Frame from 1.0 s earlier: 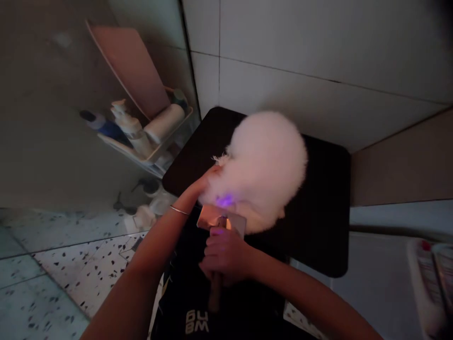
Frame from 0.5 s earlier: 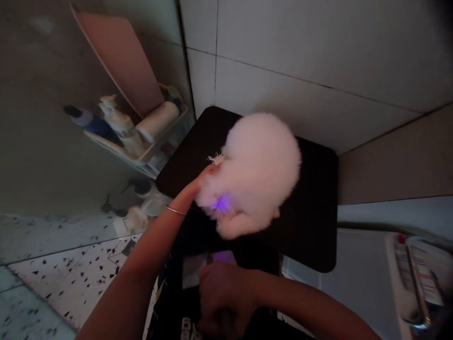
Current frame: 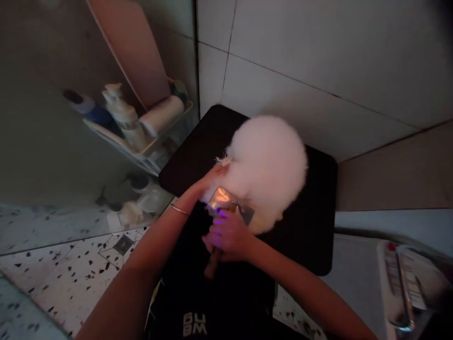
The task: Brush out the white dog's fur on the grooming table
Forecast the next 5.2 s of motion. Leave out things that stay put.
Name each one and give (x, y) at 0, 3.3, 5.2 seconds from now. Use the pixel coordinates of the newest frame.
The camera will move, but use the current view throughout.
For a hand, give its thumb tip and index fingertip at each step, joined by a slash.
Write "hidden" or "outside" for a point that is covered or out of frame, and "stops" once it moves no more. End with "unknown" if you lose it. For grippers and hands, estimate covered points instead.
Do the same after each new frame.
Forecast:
slicker brush with wooden handle: (224, 219) (214, 261) (234, 214)
left hand: (232, 171)/(232, 176) (235, 166)/(235, 173) (243, 169)/(241, 176)
right hand: (208, 272)/(214, 272) (202, 298)/(197, 288) (210, 238)/(216, 244)

